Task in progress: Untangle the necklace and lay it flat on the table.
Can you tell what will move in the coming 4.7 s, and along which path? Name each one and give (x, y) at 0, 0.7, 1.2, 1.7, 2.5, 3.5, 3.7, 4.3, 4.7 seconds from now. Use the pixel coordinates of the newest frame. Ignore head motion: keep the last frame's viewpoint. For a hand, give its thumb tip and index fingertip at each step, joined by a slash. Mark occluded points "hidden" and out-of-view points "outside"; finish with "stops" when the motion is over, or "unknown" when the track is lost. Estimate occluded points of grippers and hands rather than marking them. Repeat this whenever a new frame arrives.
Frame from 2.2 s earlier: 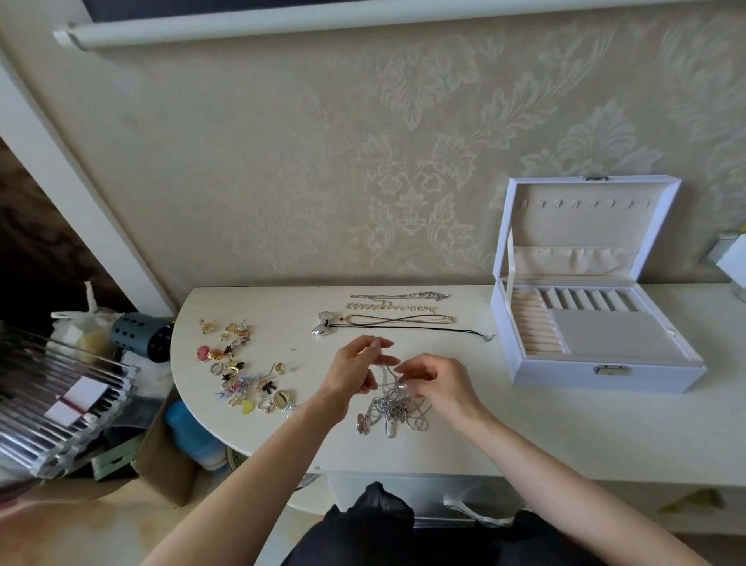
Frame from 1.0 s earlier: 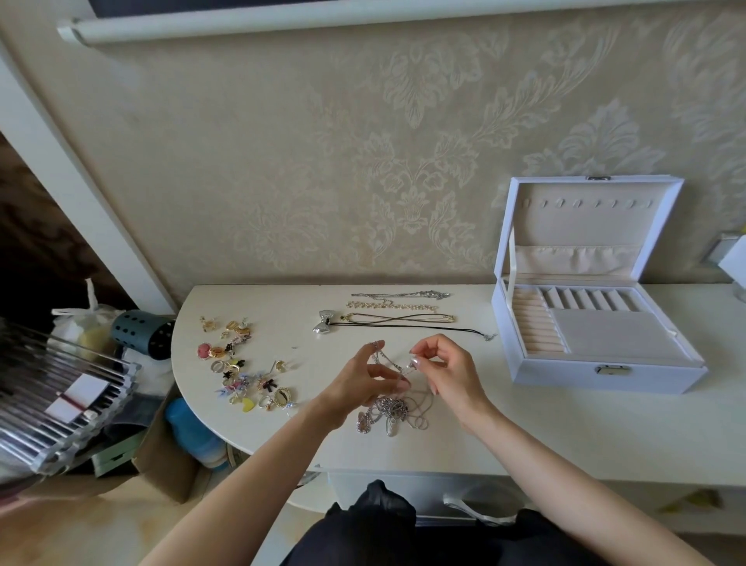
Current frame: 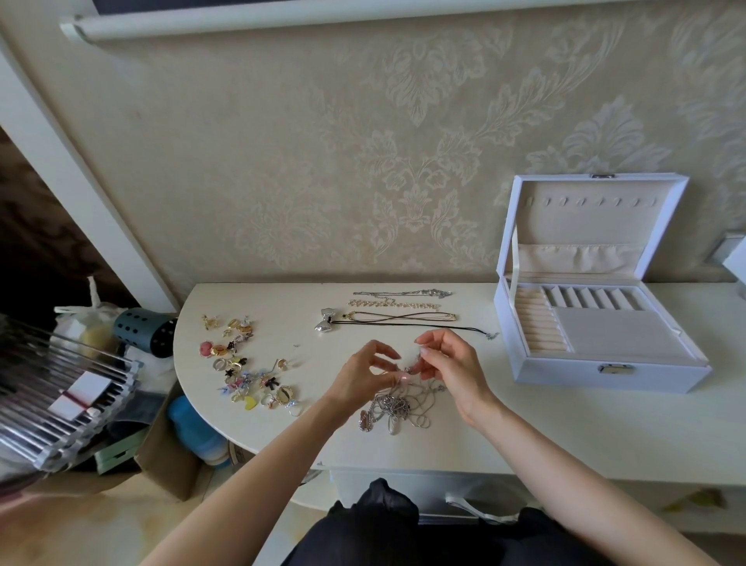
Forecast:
thin silver beaded necklace: (409, 372) (401, 373) (399, 371) (401, 367) (403, 361) (396, 342) (392, 341) (398, 346) (377, 347)
left hand: (409, 376)/(397, 360) (394, 370)/(401, 368) (399, 368)/(400, 376) (386, 365)/(384, 369) (374, 381)/(384, 372) (360, 311)/(369, 326) (350, 315)/(362, 323) (389, 344)/(375, 303) (365, 319)/(373, 325)
right hand: (423, 354)/(416, 348) (407, 378)/(405, 370) (400, 377)/(403, 376) (412, 368)/(414, 372) (415, 337)/(415, 344) (404, 344)/(402, 347) (405, 340)/(404, 346) (416, 348)/(406, 342) (428, 357)/(418, 352)

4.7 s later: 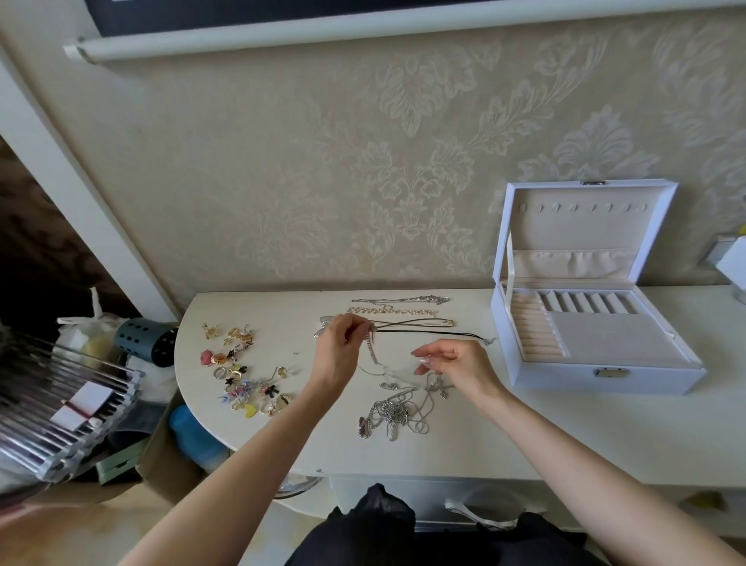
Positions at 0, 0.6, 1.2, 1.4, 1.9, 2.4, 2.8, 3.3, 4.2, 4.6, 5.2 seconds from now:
thin silver beaded necklace: (374, 354) (381, 352) (368, 351) (368, 351) (357, 354) (351, 355) (369, 344) (373, 344) (402, 330) (409, 325) (409, 333)
silver cross pendant necklace: (437, 386) (435, 385) (446, 388) (446, 389) (454, 375) stops
left hand: (362, 326)/(370, 332) (351, 307)/(359, 313) (337, 302)/(344, 306) (335, 300)/(343, 304) (351, 297)/(358, 303) (336, 303)/(344, 305) (366, 319)/(374, 313) (347, 316)/(355, 310) (343, 325)/(346, 324) (348, 334)/(350, 331) (353, 336)/(352, 334)
right hand: (425, 363)/(415, 358) (432, 376)/(426, 378) (452, 377)/(445, 383) (450, 375)/(446, 381) (374, 370)/(374, 349) (389, 369)/(387, 369) (378, 360)/(379, 329) (397, 344)/(391, 337) (449, 320)/(442, 311) (464, 329)/(456, 326) (460, 337)/(452, 340)

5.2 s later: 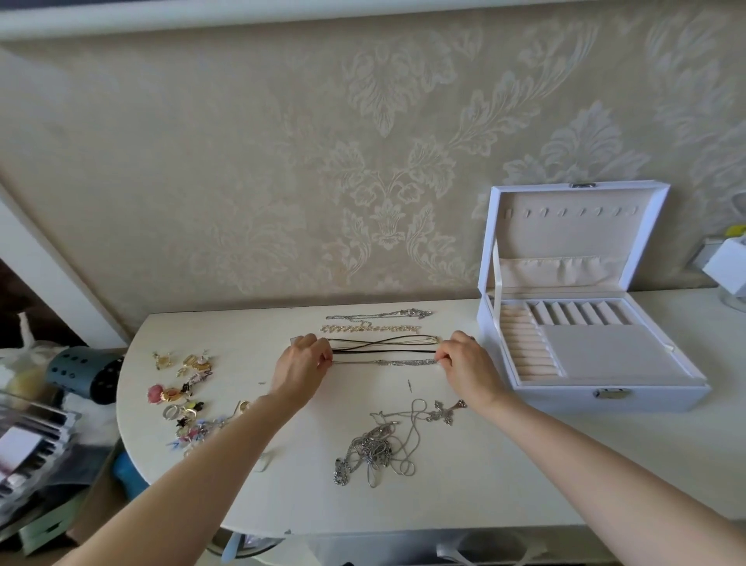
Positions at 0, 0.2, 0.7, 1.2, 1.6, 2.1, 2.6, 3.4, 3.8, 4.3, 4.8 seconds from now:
thin silver beaded necklace: (389, 363) (387, 363) (387, 381) stops
silver cross pendant necklace: (441, 412) (441, 412) (425, 430) (431, 444) (435, 441) (440, 434) (426, 430) (427, 414) (430, 412) (422, 411) (416, 405)
tangled bunch of silver chains: (374, 449) (374, 449) (375, 454) (363, 479) stops
left hand: (327, 359)/(326, 357) (334, 365)/(331, 354) (382, 448)/(371, 425) (378, 468)/(368, 433) (409, 456)/(387, 424) (390, 463)/(378, 423) (413, 408)/(417, 385) (356, 360)/(356, 368) (343, 368)/(348, 374) (418, 397)/(407, 422) (411, 406)/(400, 382)
right hand: (445, 356)/(437, 359) (439, 359)/(431, 358) (426, 407)/(417, 399) (437, 416)/(440, 411) (440, 416)/(445, 411) (465, 410)/(445, 400) (422, 390)/(412, 376) (438, 382)/(432, 381) (443, 388)/(439, 381) (423, 383)/(421, 376) (419, 378)/(415, 370)

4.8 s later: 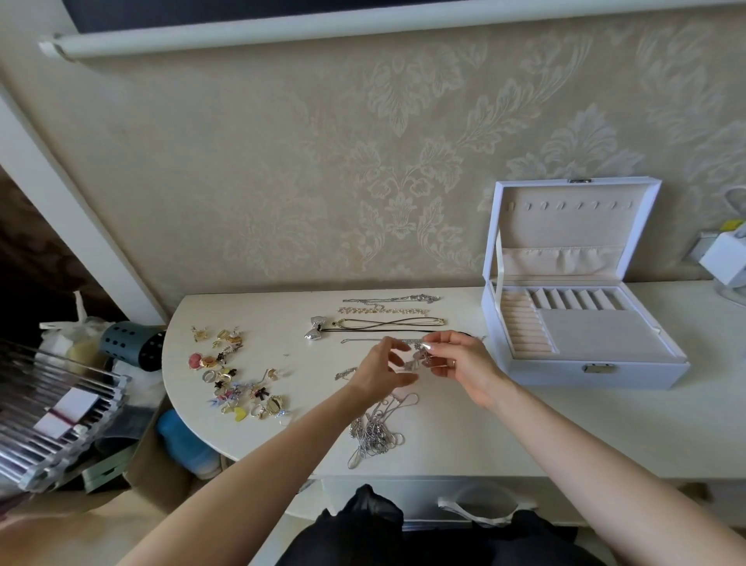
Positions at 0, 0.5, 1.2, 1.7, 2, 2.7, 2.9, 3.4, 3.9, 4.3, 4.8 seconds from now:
silver cross pendant necklace: (420, 355) (419, 359) (409, 361) (415, 364) (408, 350) (405, 348) (407, 345) (403, 350) (395, 356) (390, 350) (367, 344)
left hand: (418, 375)/(408, 355) (399, 346)/(400, 354) (388, 332)/(397, 338) (403, 363)/(401, 364) (406, 361)/(403, 363) (382, 337)/(390, 348) (385, 335)/(394, 348) (396, 340)/(392, 349) (388, 347)/(390, 346) (374, 344)/(378, 345) (331, 339)/(323, 339)
right hand: (425, 351)/(422, 344) (431, 354)/(423, 346) (417, 359)/(413, 353) (420, 355)/(413, 338) (419, 352)/(417, 333) (430, 350)/(428, 343) (426, 354)/(416, 339) (408, 360)/(403, 351) (403, 365)/(402, 368) (418, 359)/(415, 360) (435, 345)/(436, 352)

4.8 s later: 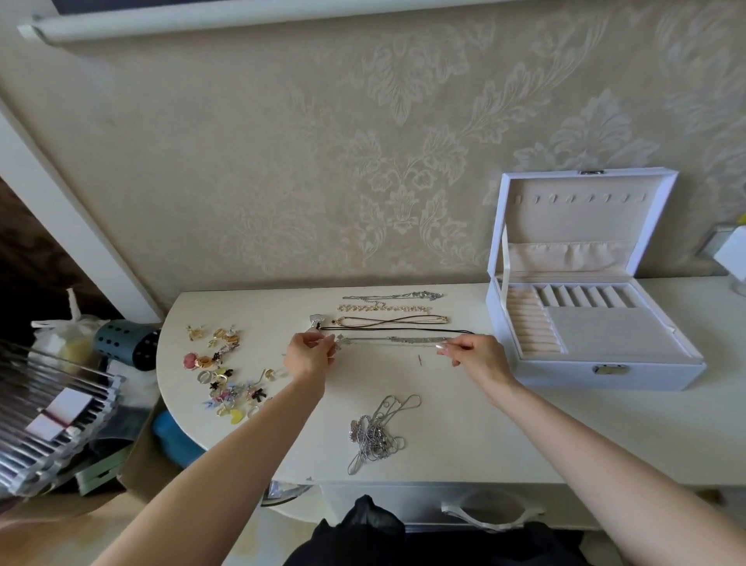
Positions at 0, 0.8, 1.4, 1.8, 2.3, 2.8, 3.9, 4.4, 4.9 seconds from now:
silver cross pendant necklace: (367, 343) (362, 351) (359, 351) (352, 352) (351, 352) stops
left hand: (331, 338)/(322, 338) (325, 347)/(313, 345) (436, 355)/(436, 339) (421, 347)/(424, 348) (419, 348)/(422, 351) (414, 343)/(416, 348) (409, 342)/(410, 346) (428, 353)/(423, 356) (404, 333)/(405, 344)
right hand: (438, 345)/(439, 351) (465, 353)/(454, 349) (453, 346)/(443, 335) (442, 346)/(440, 343) (437, 343)/(436, 338) (434, 347)/(429, 337) (435, 342)/(433, 326) (424, 339)/(424, 325) (429, 350)/(425, 336)

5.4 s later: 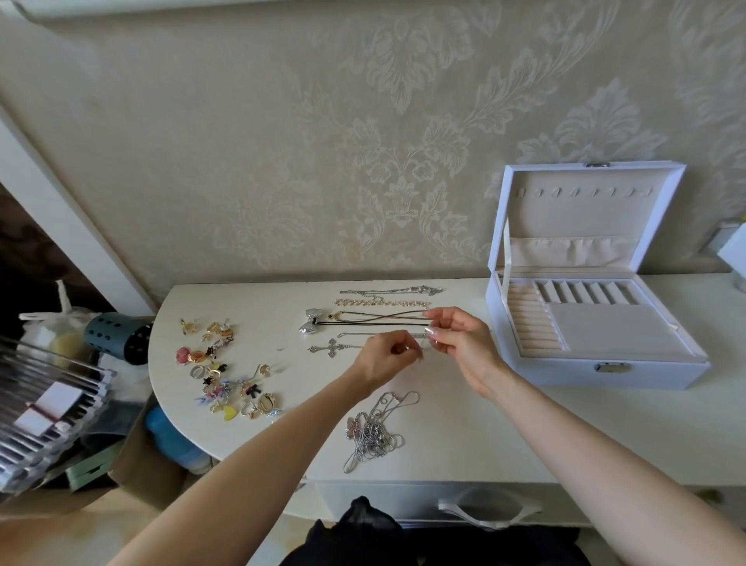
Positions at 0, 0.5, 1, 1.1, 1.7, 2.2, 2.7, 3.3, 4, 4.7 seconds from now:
left hand: (416, 355)/(422, 359) (423, 355)/(426, 360) (419, 350)/(420, 360) (420, 342)/(420, 362) (416, 340)/(418, 347) (404, 333)/(411, 337) (402, 331)/(404, 340) (392, 321)/(393, 338) (398, 334)/(402, 333) (386, 341)/(382, 342)
right hand: (427, 336)/(423, 319) (427, 338)/(421, 321) (423, 338)/(419, 322) (423, 337)/(418, 321) (419, 319)/(417, 302) (416, 320)/(417, 297) (416, 321)/(417, 298) (400, 329)/(404, 328) (411, 329)/(414, 333) (413, 329)/(416, 327)

